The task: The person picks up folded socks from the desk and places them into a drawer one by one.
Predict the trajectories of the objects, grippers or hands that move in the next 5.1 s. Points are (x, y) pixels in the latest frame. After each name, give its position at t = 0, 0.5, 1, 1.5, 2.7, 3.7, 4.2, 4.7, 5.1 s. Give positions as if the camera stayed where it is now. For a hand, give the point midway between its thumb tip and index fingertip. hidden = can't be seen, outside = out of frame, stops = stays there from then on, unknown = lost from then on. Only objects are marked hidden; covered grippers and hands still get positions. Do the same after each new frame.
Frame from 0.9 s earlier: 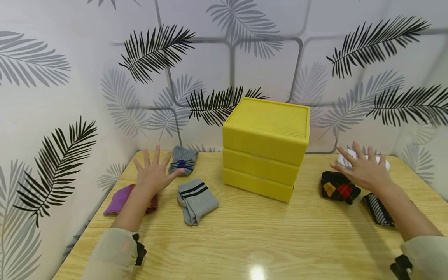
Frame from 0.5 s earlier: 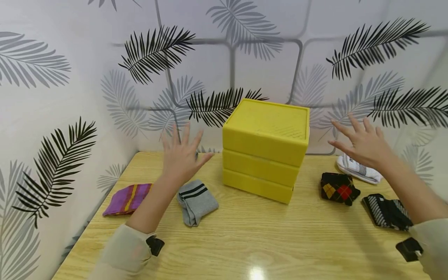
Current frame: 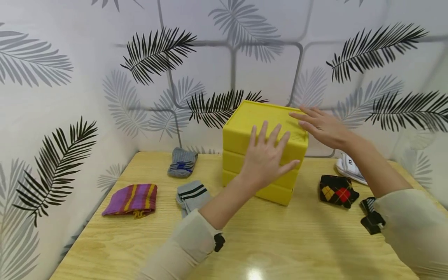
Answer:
left hand: (288, 146) (299, 149) (292, 154) (276, 158) (255, 154) (246, 146) (247, 120) (244, 115) (239, 116)
right hand: (290, 121) (287, 125) (289, 129) (290, 139) (286, 153) (275, 146) stops

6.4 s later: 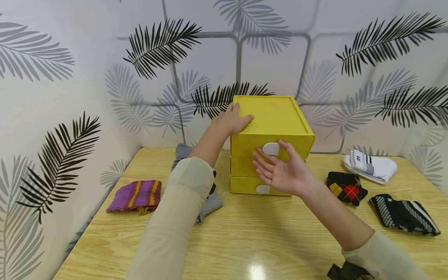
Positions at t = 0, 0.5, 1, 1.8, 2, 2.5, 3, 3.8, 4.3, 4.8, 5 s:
yellow drawer with white handle: (271, 148) (272, 156) (274, 160) (277, 167) (278, 169) (279, 175) stops
right hand: (265, 144) (267, 151) (269, 159) (274, 176) (276, 180) (276, 193) (275, 198) unknown

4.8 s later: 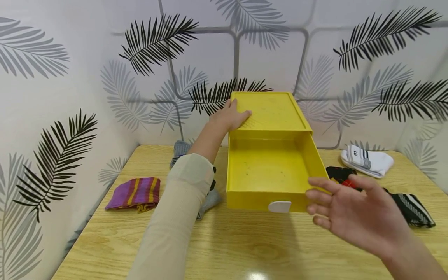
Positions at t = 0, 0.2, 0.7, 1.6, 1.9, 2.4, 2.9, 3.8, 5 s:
black argyle socks with red and yellow diamonds: (342, 179) (342, 179) (342, 179) (344, 184) (343, 184) (342, 184) (341, 177) (348, 150) (292, 146)
right hand: (320, 172) (348, 141) (339, 159) (333, 177) (333, 176) (332, 177) (330, 167) (339, 140) (289, 138)

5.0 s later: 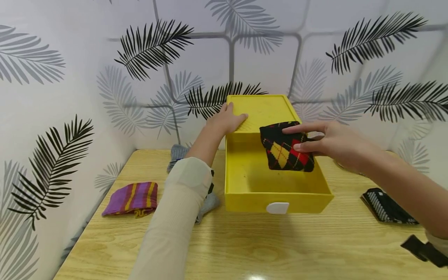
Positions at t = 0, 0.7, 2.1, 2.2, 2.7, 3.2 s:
black argyle socks with red and yellow diamonds: (287, 147) (252, 168) (249, 174) stops
black socks with white stripes: (391, 207) (391, 207) (391, 207) (391, 207) (383, 199) (378, 194)
right hand: (284, 140) (252, 162) (303, 143) (325, 140) unknown

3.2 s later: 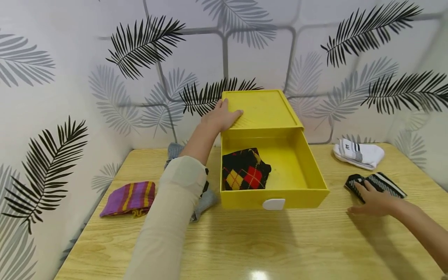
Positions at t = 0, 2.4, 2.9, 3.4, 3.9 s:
black socks with white stripes: (375, 187) (333, 173) (335, 173) (341, 162) (348, 149)
right hand: (342, 192) (322, 167) (315, 167) unknown

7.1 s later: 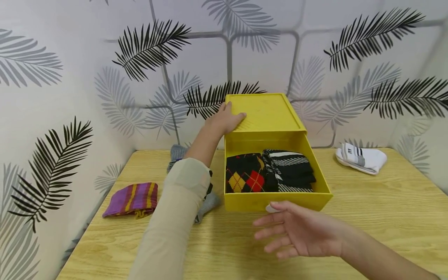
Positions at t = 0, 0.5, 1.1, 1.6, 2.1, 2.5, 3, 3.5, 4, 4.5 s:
yellow drawer with white handle: (274, 175) (274, 174) (272, 165) (268, 156) (266, 147) stops
yellow drawer with white handle: hidden hidden hidden hidden (262, 167) (262, 167) (262, 167) (262, 166) (264, 174) (268, 183)
right hand: (261, 210) (265, 201) (262, 180) (256, 163) (254, 150) (254, 146) (255, 160) (256, 164) (259, 171) (264, 190)

